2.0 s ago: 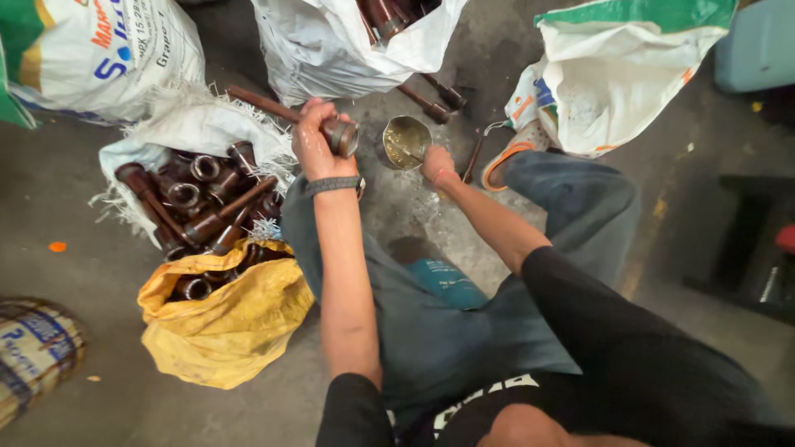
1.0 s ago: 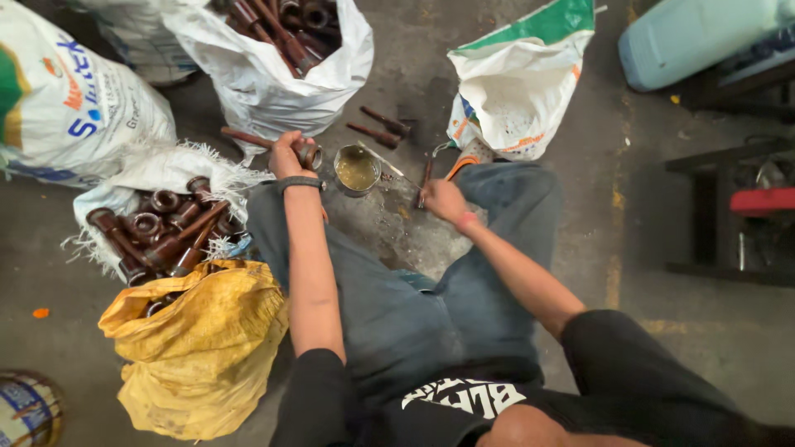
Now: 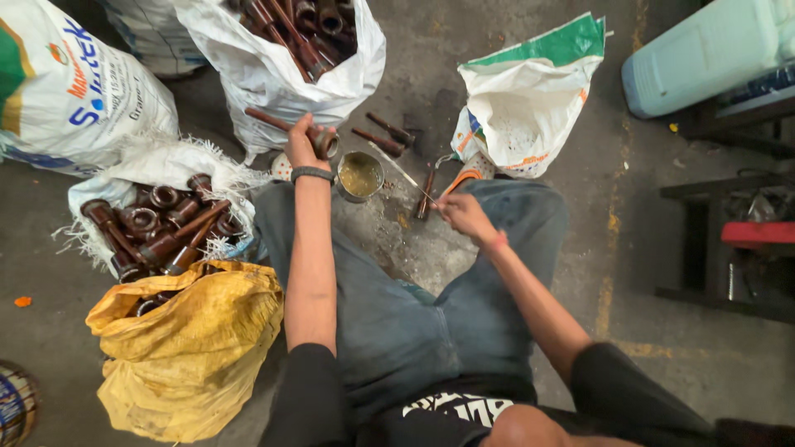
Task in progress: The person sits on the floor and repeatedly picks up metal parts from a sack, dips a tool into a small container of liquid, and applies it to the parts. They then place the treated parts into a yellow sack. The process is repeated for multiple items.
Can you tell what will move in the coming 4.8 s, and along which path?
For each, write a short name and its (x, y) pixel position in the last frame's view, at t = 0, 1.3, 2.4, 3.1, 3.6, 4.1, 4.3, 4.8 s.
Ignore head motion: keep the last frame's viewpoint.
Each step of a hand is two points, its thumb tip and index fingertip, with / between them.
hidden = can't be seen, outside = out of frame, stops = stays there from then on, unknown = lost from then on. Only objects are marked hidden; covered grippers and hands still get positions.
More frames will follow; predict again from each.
thin metal rod with swab tip: (407, 178) (433, 197) (481, 170) (550, 47) (565, 60) (570, 65) (559, 70) (540, 84)
brown metal tube with wide socket: (293, 129) (375, 136) (430, 116) hidden hidden hidden hidden (463, 194)
brown metal tube with wide socket: (379, 143) (379, 143) (379, 143) (379, 143) (379, 143) (379, 155) (382, 146) (391, 106)
left hand: (307, 114)/(306, 120) (420, 152)/(408, 153) (458, 133)/(461, 123) (457, 199)/(452, 191) (456, 158)/(452, 148) (435, 157)/(437, 152) (450, 142)/(448, 138) (441, 91)/(429, 85)
right hand: (439, 208)/(433, 210) (452, 212)/(445, 205) (497, 188)/(493, 177) (542, 80)/(539, 70) (565, 72)/(560, 65) (569, 77)/(564, 72) (557, 82)/(554, 76) (532, 103)/(531, 95)

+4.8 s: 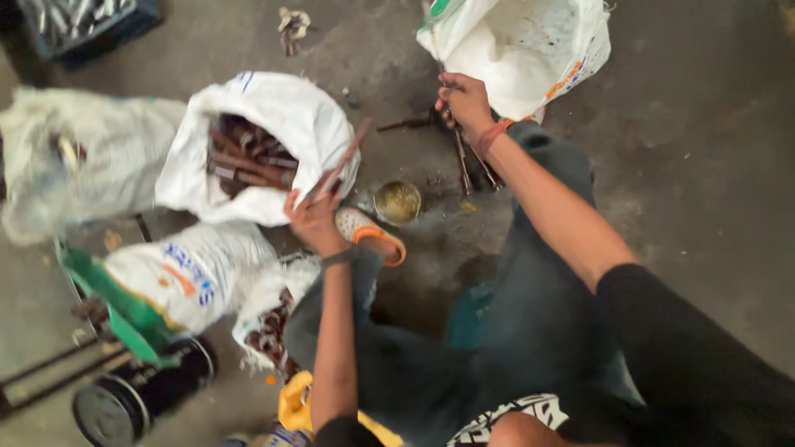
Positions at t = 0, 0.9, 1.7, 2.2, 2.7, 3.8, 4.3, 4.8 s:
thin metal rod with swab tip: (441, 65) (388, 228) (397, 223) (395, 231) (394, 252) (403, 243) (413, 245) (492, 58)
brown metal tube with wide socket: (342, 164) (170, 304) (214, 314) (281, 272) (301, 237) (313, 271) (336, 241) (459, 201)
left hand: (325, 191)/(314, 191) (235, 303)/(226, 282) (248, 280)/(240, 277) (282, 253)/(291, 247) (294, 223)/(304, 214) (353, 242)/(347, 220) (365, 222)/(360, 211) (461, 223)/(456, 212)
right hand: (444, 93)/(440, 82) (403, 227)/(403, 225) (436, 225)/(433, 225) (452, 240)/(445, 237) (461, 258)/(452, 256) (425, 247)/(416, 241) (454, 246)/(449, 242) (512, 85)/(505, 82)

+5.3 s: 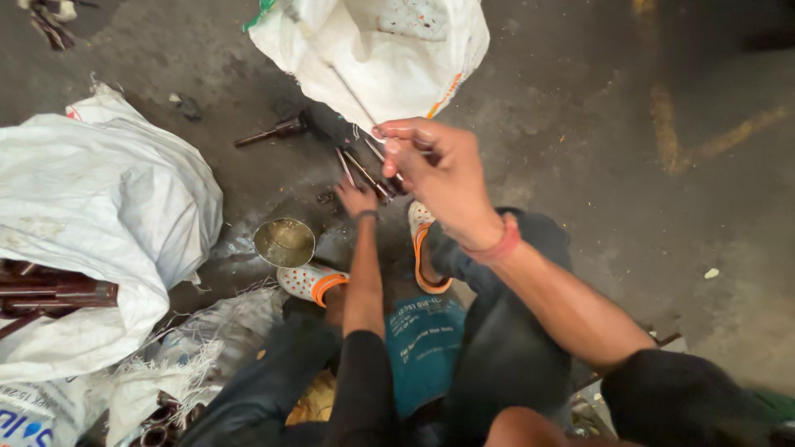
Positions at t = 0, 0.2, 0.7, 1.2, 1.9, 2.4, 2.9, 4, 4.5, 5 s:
thin metal rod with swab tip: (344, 84) (320, 78) (303, 78) (303, 111) (280, 264) (276, 276) (307, 278) (288, 377) (286, 403) (301, 373)
brown metal tube with wide socket: (366, 175) (379, 150) stops
brown metal tube with wide socket: (273, 132) (273, 132) (264, 146) (174, 286) outside outside (158, 406) (149, 378) (153, 351) (210, 326)
left hand: (365, 181)/(346, 169) (320, 140)/(308, 121) (297, 127)/(292, 120) (153, 354)/(175, 312) outside outside (174, 398)/(176, 399) (138, 380)/(149, 381) (180, 341)/(173, 345) (254, 339)/(239, 327)
right hand: (391, 150)/(377, 137) (380, 146)/(367, 136) (367, 147)/(356, 138) (333, 153)/(323, 147) (299, 263)/(301, 260) (310, 282)/(311, 276) (345, 275)/(345, 267) (378, 366)/(359, 365) (360, 391)/(332, 397) (332, 372)/(306, 374)

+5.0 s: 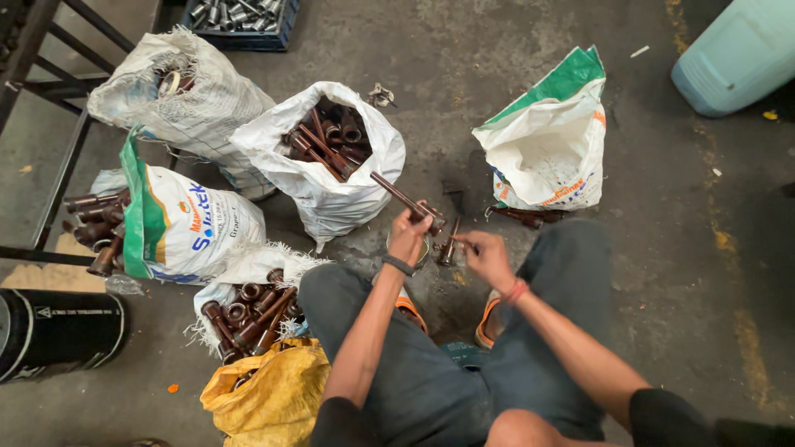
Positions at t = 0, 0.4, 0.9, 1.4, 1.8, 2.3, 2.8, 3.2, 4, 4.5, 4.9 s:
thin metal rod with swab tip: (451, 236) (444, 239) (449, 241) (442, 236) (447, 233) (445, 228) (451, 240) (443, 256) (445, 248) (442, 241) (441, 250)
brown metal tube with wide socket: (407, 202) (396, 205) (399, 207) (387, 202) (389, 195) (389, 189) (401, 204) (380, 218) (395, 216) (390, 207) (364, 210)
left hand: (427, 218)/(423, 209) (424, 215)/(416, 200) (429, 215)/(422, 205) (425, 205)/(416, 200) (427, 206)/(418, 202) (417, 207)/(412, 189) (426, 226)/(421, 201) (425, 221)/(409, 221) (427, 214)/(421, 214) (419, 212)/(411, 209) (393, 201)/(388, 202)
right hand: (466, 248)/(454, 237) (463, 249)/(455, 239) (468, 248)/(457, 239) (464, 248)/(455, 239) (463, 244)/(457, 237) (465, 243)/(459, 237) (462, 251)/(456, 244) (462, 265)/(454, 261) (464, 259)/(457, 253) (465, 255)/(458, 248) (477, 268)/(470, 261)

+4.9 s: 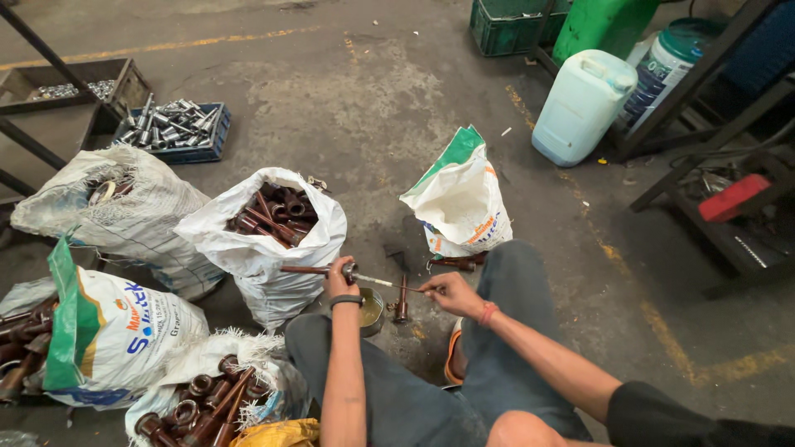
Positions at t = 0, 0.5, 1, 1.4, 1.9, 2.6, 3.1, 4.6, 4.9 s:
thin metal rod with swab tip: (395, 286) (400, 272) (401, 235) (402, 193) (422, 205) (392, 241) (411, 275) stops
brown metal tube with wide socket: (319, 271) (297, 283) (331, 267) (367, 269) (392, 294) (427, 277) stops
brown metal tube with wide socket: (401, 300) (401, 300) (401, 300) (401, 300) (401, 300) (401, 300) (401, 300) (473, 428) (446, 388)
left hand: (345, 258)/(340, 260) (314, 263)/(313, 266) (350, 259)/(348, 259) (385, 278)/(379, 275) (411, 316)/(402, 316) (446, 333)/(447, 331) (437, 305)/(437, 309) (425, 332)/(424, 337) (433, 324)/(436, 327)
right hand: (428, 294)/(421, 290) (437, 287)/(432, 285) (431, 252)/(429, 252) (414, 211)/(412, 210) (420, 195)/(417, 193) (410, 254)/(405, 249) (415, 287)/(413, 283) (386, 300)/(382, 293) (387, 275)/(384, 275)

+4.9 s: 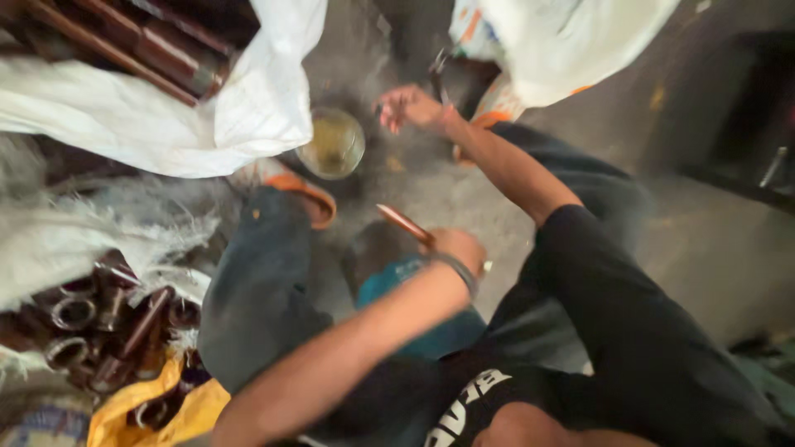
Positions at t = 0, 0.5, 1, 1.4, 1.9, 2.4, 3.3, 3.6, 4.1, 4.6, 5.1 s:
brown metal tube with wide socket: (414, 228) (375, 121) (362, 154) (386, 142) (395, 149) (419, 159) (396, 133) (404, 152) (396, 133) (397, 149) (439, 145)
left hand: (456, 266)/(456, 261) (462, 275)/(464, 253) (489, 346)/(490, 346) (475, 310)/(485, 318) (470, 294)/(482, 293) (475, 314)/(476, 309) (481, 290)/(479, 300) (473, 323)/(478, 317) (481, 307)/(477, 315) (485, 332)/(485, 339) (486, 316)/(483, 303)
right hand: (387, 112)/(381, 109) (534, 305)/(535, 297) (532, 393)/(528, 397) (494, 317)/(491, 319) (493, 316)/(494, 325) (491, 306)/(489, 312) (500, 312)/(493, 315) (515, 369)/(500, 368) (498, 357)/(495, 351) (502, 305)/(499, 314) (530, 372)/(507, 368)

